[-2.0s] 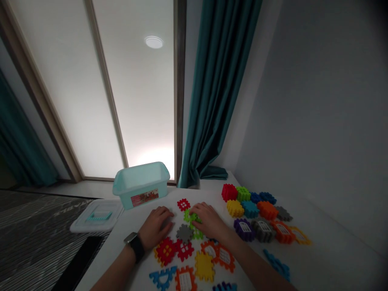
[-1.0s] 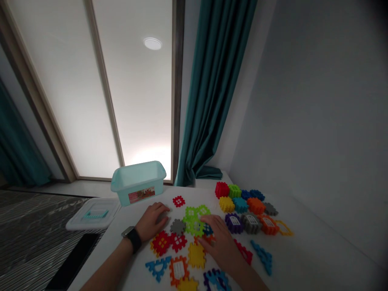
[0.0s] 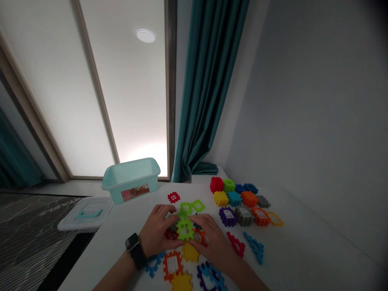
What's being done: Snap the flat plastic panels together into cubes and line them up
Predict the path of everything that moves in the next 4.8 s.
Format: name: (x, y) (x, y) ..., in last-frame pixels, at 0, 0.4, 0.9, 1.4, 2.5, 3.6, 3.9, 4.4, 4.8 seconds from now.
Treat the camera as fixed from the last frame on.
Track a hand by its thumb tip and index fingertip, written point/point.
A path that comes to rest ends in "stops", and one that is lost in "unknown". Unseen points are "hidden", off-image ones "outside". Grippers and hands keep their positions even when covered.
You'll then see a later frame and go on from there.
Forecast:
lime green four-pane window panel: (185, 229) (186, 226) (189, 224) (190, 222) (188, 222) (190, 227) (190, 234) (191, 226) (188, 223)
left hand: (184, 244)/(180, 222) (186, 239)/(182, 223) (183, 226)/(184, 231) (183, 238)/(185, 215) (182, 233)/(183, 216) (181, 226)/(184, 227) (183, 225)/(183, 232) (183, 225)/(184, 230) (183, 232)/(184, 221)
right hand: (194, 241)/(188, 221) (196, 234)/(191, 234) (198, 227)/(195, 225) (197, 225)/(195, 213) (200, 230)/(195, 228) (200, 228)/(199, 230) (199, 227)/(199, 231) (199, 226)/(197, 229) (199, 230)/(194, 229)

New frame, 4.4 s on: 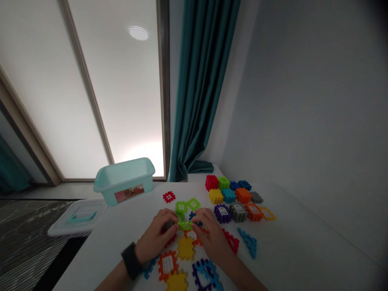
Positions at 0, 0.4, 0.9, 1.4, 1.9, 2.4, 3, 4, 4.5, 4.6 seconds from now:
lime green four-pane window panel: (186, 226) (182, 222) (183, 224) (187, 220) (212, 214) (229, 193) (227, 176) (226, 179) stops
left hand: (177, 225)/(178, 229) (178, 232)/(179, 220) (182, 233)/(180, 221) (186, 229)/(184, 217) (208, 225)/(208, 215) (211, 212)/(213, 207) (210, 219)/(212, 208) stops
right hand: (194, 225)/(192, 228) (193, 229)/(189, 228) (191, 232)/(186, 224) (195, 227)/(190, 220) (217, 221)/(212, 215) (234, 201)/(229, 195) (230, 180)/(227, 177) (228, 182)/(226, 178) stops

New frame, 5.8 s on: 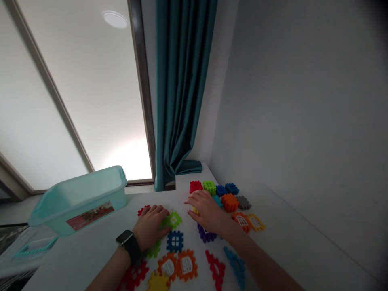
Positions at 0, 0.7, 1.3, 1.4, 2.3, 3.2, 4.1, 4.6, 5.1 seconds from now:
lime green arched-opening panel: (173, 220) (174, 219) (175, 218) (175, 218) (180, 209) (177, 211) (178, 207) (176, 206) (179, 203)
left hand: (168, 228)/(170, 219) (170, 222)/(170, 219) (171, 227)/(173, 219) (170, 226)/(172, 217) (171, 219)/(174, 209) (170, 205)/(170, 211) (173, 217)/(172, 202) (173, 217)/(172, 204) (170, 202)/(170, 207)
right hand: (188, 212)/(183, 205) (187, 216)/(182, 210) (187, 216)/(182, 210) (187, 216)/(182, 209) (186, 222)/(182, 202) (187, 218)/(180, 203) (187, 214)/(185, 203) (187, 209)/(185, 211) (188, 205)/(190, 208)

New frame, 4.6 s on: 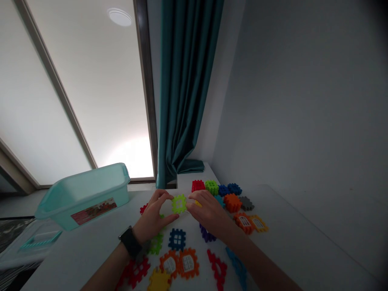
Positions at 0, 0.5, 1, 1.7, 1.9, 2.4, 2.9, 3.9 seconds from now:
lime green arched-opening panel: (179, 205) (181, 201) (181, 204) (181, 207) (182, 207) (184, 205) (210, 184) (212, 183)
left hand: (176, 215)/(175, 202) (172, 200)/(173, 206) (174, 202)/(172, 211) (177, 216)/(175, 200) (179, 216)/(176, 201) (182, 216)/(178, 200) (183, 225)/(182, 220) (182, 227)/(183, 219)
right hand: (190, 208)/(188, 210) (191, 203)/(193, 206) (191, 205)/(192, 207) (187, 217)/(182, 201) (188, 216)/(183, 204) (190, 213)/(185, 203) (212, 189)/(210, 185) (216, 187)/(214, 185)

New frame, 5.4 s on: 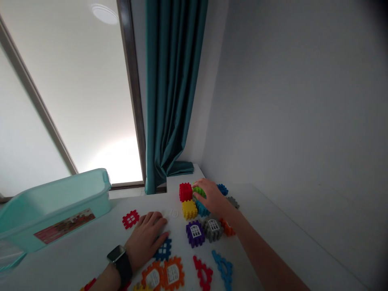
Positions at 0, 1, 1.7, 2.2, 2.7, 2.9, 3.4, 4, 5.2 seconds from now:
dark blue four-pane window panel: (162, 248) (162, 248) (135, 261) (134, 271) (133, 269) (130, 266) (130, 267) (126, 273) (134, 271)
left hand: (167, 233)/(168, 226) (153, 263)/(159, 244) (115, 287)/(130, 256) outside/(126, 270) outside/(124, 264) outside/(121, 266) (109, 278)/(112, 283) (107, 277)/(112, 288) (116, 285)/(124, 277)
right hand: (196, 193)/(192, 190) (170, 230)/(165, 223) (145, 284)/(135, 249) (147, 290)/(136, 266) (145, 285)/(136, 264) (141, 282)/(131, 286) (137, 275)/(140, 275) (138, 290)/(128, 280) (145, 278)/(140, 281)

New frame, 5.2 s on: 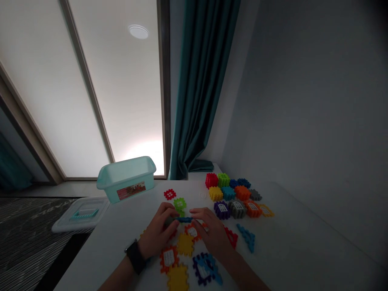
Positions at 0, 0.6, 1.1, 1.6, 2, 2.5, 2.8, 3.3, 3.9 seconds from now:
dark blue four-pane window panel: (185, 219) (186, 225) (186, 224) (182, 221) (181, 216) (184, 218) (186, 216) (195, 213) (232, 202)
left hand: (177, 222)/(180, 219) (180, 219)/(176, 229) (181, 220)/(176, 228) (180, 228)/(181, 221) (180, 228)/(180, 216) (182, 229)/(181, 211) (179, 228)/(180, 211) (189, 225)/(189, 209) (213, 205)/(214, 201)
right hand: (194, 221)/(191, 223) (192, 220)/(192, 223) (192, 220)/(191, 222) (192, 226)/(188, 226) (192, 225)/(188, 226) (191, 227)/(187, 219) (193, 225)/(188, 217) (203, 222)/(197, 215) (239, 210)/(233, 204)

